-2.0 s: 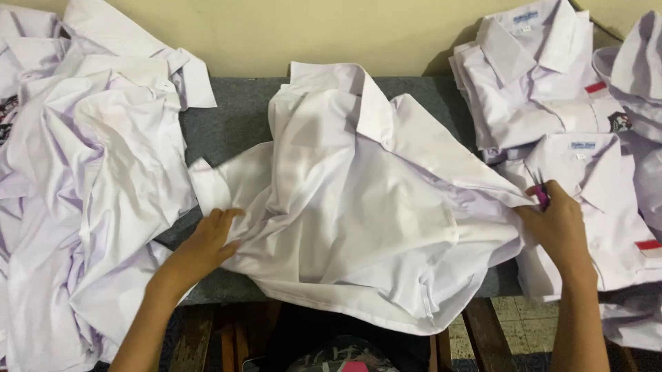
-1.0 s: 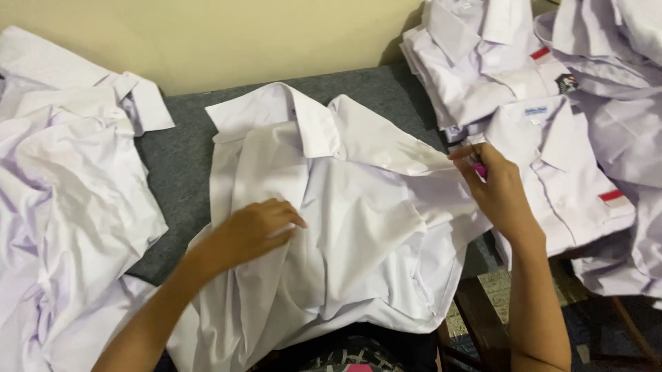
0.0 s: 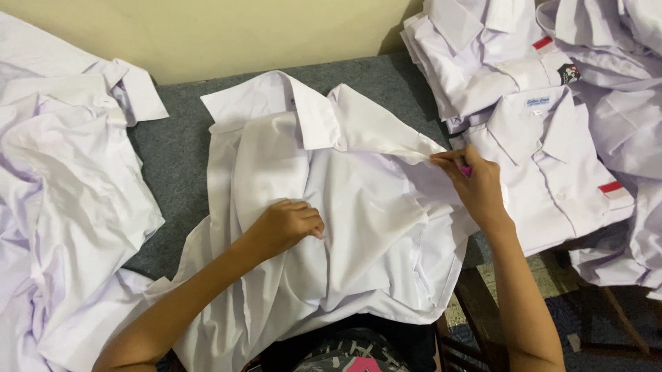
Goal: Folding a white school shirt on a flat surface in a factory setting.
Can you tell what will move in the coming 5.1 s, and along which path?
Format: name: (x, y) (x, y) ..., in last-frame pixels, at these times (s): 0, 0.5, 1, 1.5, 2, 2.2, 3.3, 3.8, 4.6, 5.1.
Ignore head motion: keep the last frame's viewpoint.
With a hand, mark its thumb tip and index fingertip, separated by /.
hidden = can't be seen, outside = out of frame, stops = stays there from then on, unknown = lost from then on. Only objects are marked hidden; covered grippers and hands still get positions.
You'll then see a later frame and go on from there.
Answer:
white school shirt with badge: (326, 212) (327, 213) (314, 209) (316, 207) (313, 204) (312, 206) (312, 174) stops
pink thread snips: (463, 166) (486, 92) (307, 191) (335, 206) (325, 237) (362, 196) (428, 87) (442, 87) (448, 89) (457, 89)
left hand: (322, 236)/(312, 230) (178, 148)/(169, 107) (231, 115)/(215, 135) (226, 110)/(214, 119) (222, 111)/(212, 120) (222, 110)/(211, 120) (178, 77)/(174, 85) (182, 80)/(178, 90) (174, 76)/(172, 86) (186, 77)/(176, 81)
right hand: (433, 160)/(455, 170) (463, 100)/(474, 77) (299, 191)/(297, 184) (314, 231)/(330, 217) (327, 241)/(320, 232) (340, 204)/(347, 198) (397, 79)/(416, 94) (405, 82)/(427, 97) (417, 82)/(436, 101) (426, 81)/(445, 99)

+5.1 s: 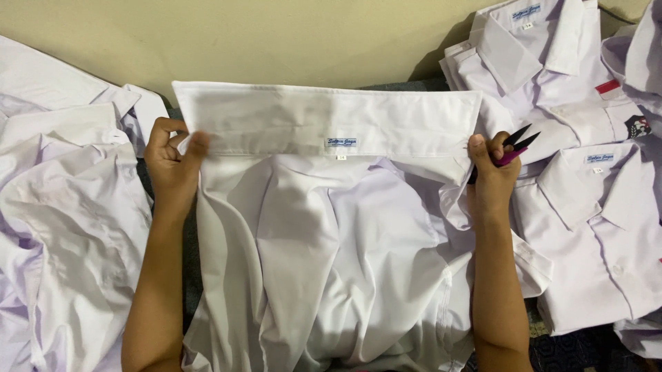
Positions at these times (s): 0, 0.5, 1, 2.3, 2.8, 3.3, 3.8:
white school shirt with badge: (336, 229) (342, 221) (332, 226) (374, 211) (382, 246) (382, 262) (365, 261)
pink thread snips: (513, 149) (515, 144) (441, 174) (489, 149) (454, 204) (438, 234) (459, 204)
left hand: (204, 129)/(193, 131) (223, 141)/(215, 112) (220, 24)/(221, 5) (259, 31)/(255, 1) (335, 149)/(354, 124) (332, 225)/(339, 205) (282, 213)/(290, 193)
right hand: (475, 135)/(497, 158) (479, 130)/(502, 151) (407, 166)/(419, 159) (445, 148)/(470, 158) (441, 216)/(455, 208) (403, 224)/(411, 228) (449, 209)/(461, 194)

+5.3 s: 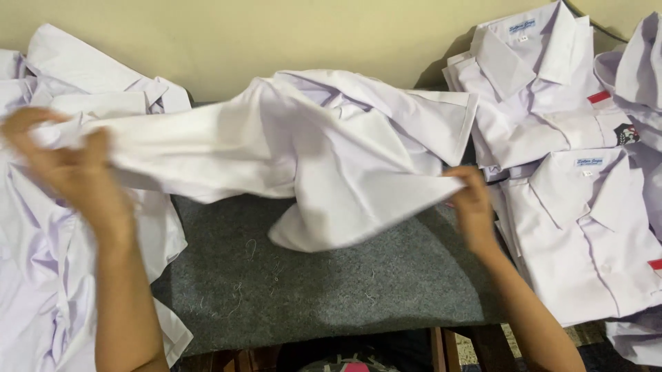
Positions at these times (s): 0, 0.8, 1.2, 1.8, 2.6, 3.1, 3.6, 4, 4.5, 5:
white school shirt with badge: (310, 155) (331, 197) (333, 177) (320, 179) (337, 233) (337, 236) (336, 231) (337, 232) (339, 263) (341, 268)
left hand: (109, 135)/(54, 123) (181, 111)/(179, 92) (205, 104)/(191, 82) (194, 214)/(163, 211) outside/(172, 334) (149, 216)/(159, 213) (240, 165)/(225, 135) (208, 157)/(194, 130) (124, 308)/(174, 296) (284, 143)/(251, 161)
right hand: (451, 190)/(446, 177) (368, 291)/(354, 281) (491, 154)/(491, 157) (463, 193)/(472, 176) (542, 327)/(530, 321) (516, 243)/(503, 240) (467, 141)/(471, 139) (505, 130)/(504, 138) (526, 254)/(511, 265) (483, 204)/(478, 184)

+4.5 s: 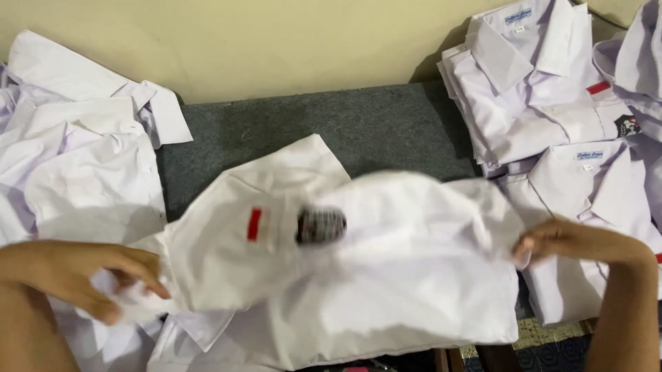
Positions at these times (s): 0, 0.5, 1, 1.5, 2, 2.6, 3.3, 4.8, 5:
white school shirt with badge: (336, 263) (339, 267) (330, 236) (328, 211) (331, 212) (328, 207) (324, 209) (316, 216) (315, 215)
left hand: (114, 323)/(168, 306) (275, 145)/(242, 164) (187, 78)/(176, 100) (185, 58)/(174, 80) (268, 108)/(270, 102) (265, 121)/(264, 123) (343, 155)/(336, 127) (172, 338)/(196, 303) (178, 321)/(198, 292)
right hand: (525, 249)/(510, 260) (480, 199)/(475, 180) (480, 180)/(480, 171) (460, 73)/(462, 77) (439, 84)/(443, 80) (447, 82)/(455, 81) (382, 131)/(382, 110) (230, 254)/(207, 225) (213, 250)/(197, 220)

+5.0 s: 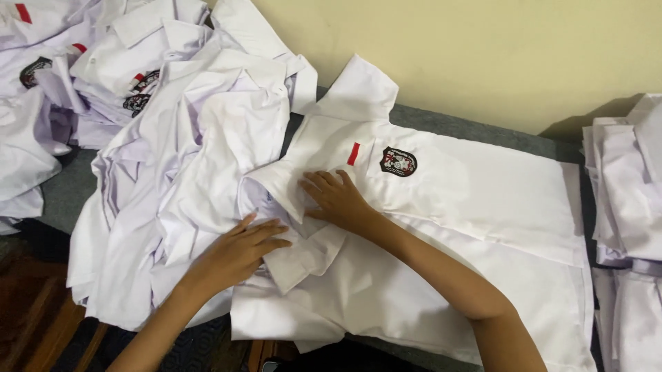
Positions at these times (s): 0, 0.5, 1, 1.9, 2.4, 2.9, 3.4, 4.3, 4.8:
left hand: (260, 261)/(286, 244) (261, 179)/(254, 171) (291, 226)/(302, 215) (278, 199)/(294, 198) (247, 186)/(273, 181) (240, 184)/(268, 180) (320, 257)/(334, 257) (340, 250)/(354, 223) (342, 247)/(355, 215)
right hand: (304, 214)/(303, 183) (320, 121)/(311, 118) (309, 184)/(298, 174) (601, 256)/(590, 224) (555, 263)/(574, 254) (585, 281)/(594, 267) (590, 346)/(601, 337) (580, 356)/(589, 350) (510, 280)/(515, 249)

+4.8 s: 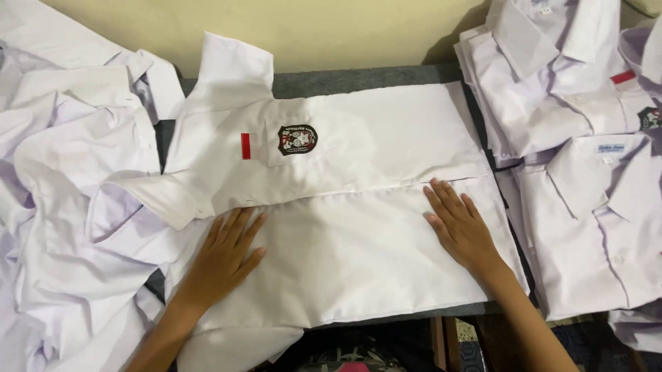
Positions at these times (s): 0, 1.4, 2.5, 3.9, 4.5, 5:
white school shirt with badge: (316, 202) (321, 203) (319, 194) (320, 179) stops
left hand: (262, 252)/(264, 214) (237, 239)/(232, 221) (195, 75)/(183, 69) (190, 87)/(181, 79) (237, 94)/(232, 89) (232, 94)/(227, 92)
right hand: (429, 218)/(426, 187) (487, 190)/(483, 187) (441, 94)/(446, 83) (350, 97)/(353, 84) stops

